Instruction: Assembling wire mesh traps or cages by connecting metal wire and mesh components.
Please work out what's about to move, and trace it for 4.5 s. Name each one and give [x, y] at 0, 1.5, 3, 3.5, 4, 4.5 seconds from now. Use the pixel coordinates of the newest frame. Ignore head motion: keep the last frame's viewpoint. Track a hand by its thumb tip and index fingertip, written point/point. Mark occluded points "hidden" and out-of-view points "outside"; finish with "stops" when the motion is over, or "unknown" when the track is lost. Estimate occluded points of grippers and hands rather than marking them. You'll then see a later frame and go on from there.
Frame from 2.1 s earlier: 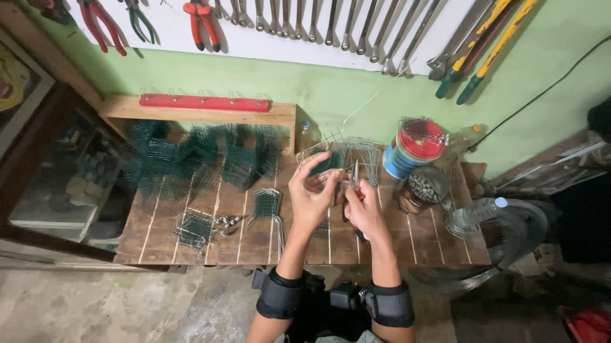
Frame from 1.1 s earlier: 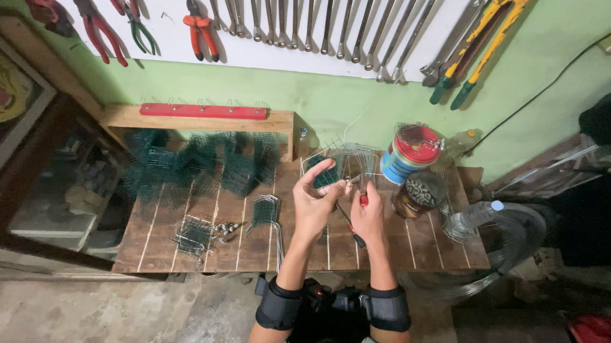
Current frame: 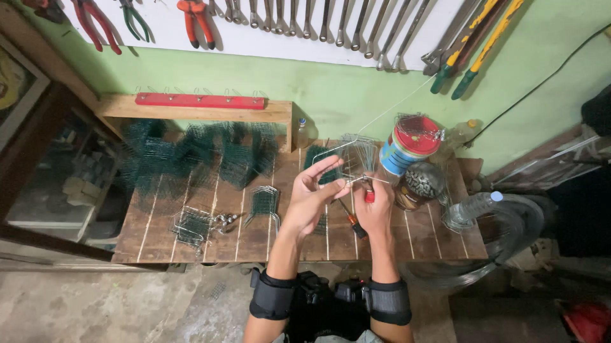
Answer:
bent wire frame with mesh panel: [344, 160] [353, 179] [327, 155] [333, 159] [342, 170] [346, 174]
left hand: [340, 182]/[337, 157] [346, 192]/[356, 169] [335, 172]/[323, 153] [333, 176]/[326, 152] [331, 185]/[335, 162] [332, 187]/[342, 166]
right hand: [358, 183]/[363, 176] [373, 192]/[368, 191] [368, 185]/[357, 161] [374, 184]/[355, 176] [361, 185]/[361, 181] [362, 191]/[362, 182]

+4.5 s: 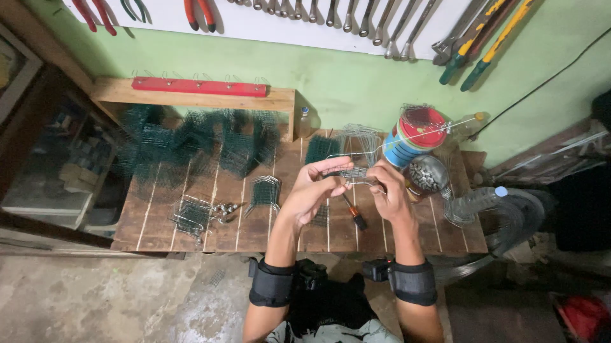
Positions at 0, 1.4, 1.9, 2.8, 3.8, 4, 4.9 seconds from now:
bent wire frame with mesh panel: [354, 168] [355, 173] [330, 147] [357, 177] [358, 171] [354, 157] [354, 147]
red-handled needle-nose pliers: [378, 183] [376, 186] [377, 180] [403, 161] [401, 145] [398, 151] [402, 141]
left hand: [339, 180]/[349, 159] [340, 185]/[351, 163] [335, 168]/[328, 144] [333, 166]/[336, 150] [341, 170]/[341, 166] [330, 160]/[329, 157] [331, 160]/[329, 159]
right hand: [371, 186]/[369, 176] [367, 189]/[372, 179] [358, 170]/[362, 163] [382, 166]/[384, 170] [383, 143]/[378, 146] [381, 151]/[374, 148] [383, 137]/[377, 143]

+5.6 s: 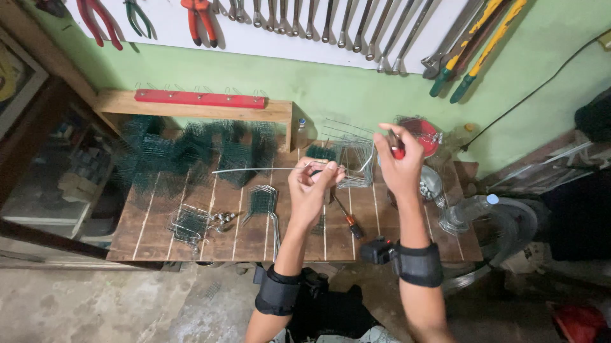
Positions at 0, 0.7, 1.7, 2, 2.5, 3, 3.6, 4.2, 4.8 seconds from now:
red-handled needle-nose pliers: [395, 146] [374, 178] [369, 174] [376, 177] [380, 177] [380, 175] [381, 172] [375, 174] [372, 178]
right hand: [378, 135]/[380, 129] [350, 176]/[357, 163] [364, 171]/[354, 161] [360, 165]/[360, 159] [360, 168]/[357, 169] [359, 169]/[358, 169] [360, 168]/[362, 165] [355, 170]/[355, 171] [353, 173]/[352, 175]

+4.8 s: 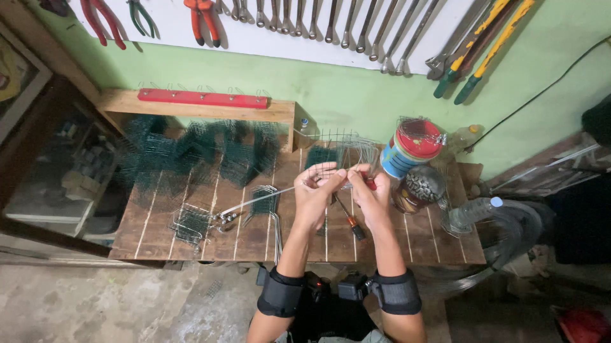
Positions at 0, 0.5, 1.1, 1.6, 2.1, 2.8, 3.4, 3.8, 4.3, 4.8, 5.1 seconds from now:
bent wire frame with mesh panel: [334, 152] [322, 149] [324, 149] [322, 150] [328, 148] [335, 151] [338, 158] [342, 163] [322, 150] stops
red-handled needle-nose pliers: [370, 179] [356, 181] [351, 181] [349, 181] [356, 176] [370, 168] [372, 166] [376, 165] [355, 178] [346, 201] [346, 202]
left hand: [339, 173]/[335, 164] [335, 172]/[329, 161] [335, 171]/[325, 162] [333, 172]/[325, 161] [334, 171]/[324, 160] [337, 173]/[328, 164] [337, 176]/[330, 166] [340, 179]/[329, 173] [334, 172]/[322, 166] [336, 172]/[321, 175] [336, 170]/[321, 177]
right hand: [351, 173]/[351, 175] [355, 179]/[358, 172] [349, 178]/[351, 176] [347, 177]/[345, 176] [348, 173]/[357, 176] [351, 176]/[363, 165] [352, 179]/[365, 166] [355, 181]/[369, 165] [356, 178]/[360, 169] [352, 178]/[336, 196] [353, 180]/[336, 203]

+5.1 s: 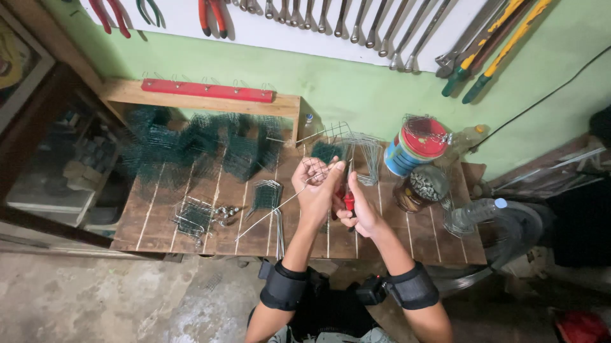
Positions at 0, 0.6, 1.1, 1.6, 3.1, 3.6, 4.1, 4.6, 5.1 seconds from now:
bent wire frame with mesh panel: [327, 147] [335, 151] [329, 143] [339, 150] [326, 142] [326, 143] [335, 150] [359, 145] [386, 155]
red-handled needle-nose pliers: [348, 196] [351, 198] [350, 196] [352, 198] [360, 184] [373, 178] [375, 181] [388, 178] [402, 183]
left hand: [340, 163]/[324, 170] [344, 165]/[330, 170] [341, 164]/[326, 164] [347, 165]/[332, 168] [332, 167]/[316, 156] [337, 169]/[320, 156] [342, 171]/[328, 158] [368, 167]/[353, 155] [394, 174]/[379, 162]
right hand: [356, 174]/[338, 197] [359, 174]/[348, 200] [357, 174]/[346, 196] [357, 176]/[344, 184] [347, 174]/[347, 171] [350, 170]/[352, 166] [354, 175]/[352, 172] [390, 168]/[383, 167] [399, 180]/[395, 182]

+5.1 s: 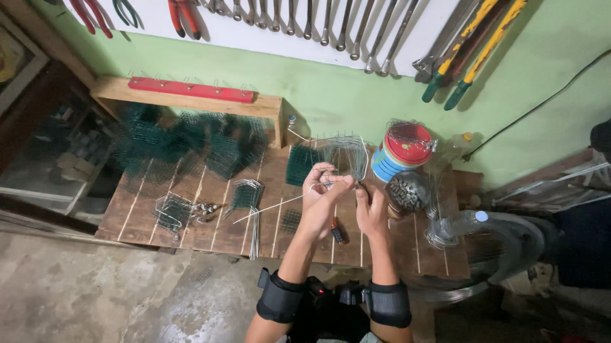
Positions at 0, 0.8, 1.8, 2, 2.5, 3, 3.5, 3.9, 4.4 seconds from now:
bent wire frame with mesh panel: [343, 160] [366, 169] [374, 179] [376, 177] [378, 174] [374, 175] [379, 185] [384, 168] [371, 153]
red-handled needle-nose pliers: [363, 190] [390, 200] [419, 211] [421, 210] [423, 203] [414, 203] [428, 182] [424, 181] [402, 198]
left hand: [344, 180]/[332, 167] [369, 193]/[358, 177] [383, 199]/[368, 181] [388, 200]/[374, 182] [395, 194]/[383, 176] [388, 196]/[375, 175] [381, 207]/[376, 182] [368, 181]/[354, 162] [368, 181]/[356, 163]
right hand: [358, 187]/[358, 188] [383, 201]/[390, 205] [404, 204]/[401, 194] [403, 200]/[401, 198] [406, 193]/[402, 191] [395, 192]/[390, 191] [408, 176]/[406, 172] [406, 169]/[411, 171] [388, 184]/[390, 177]

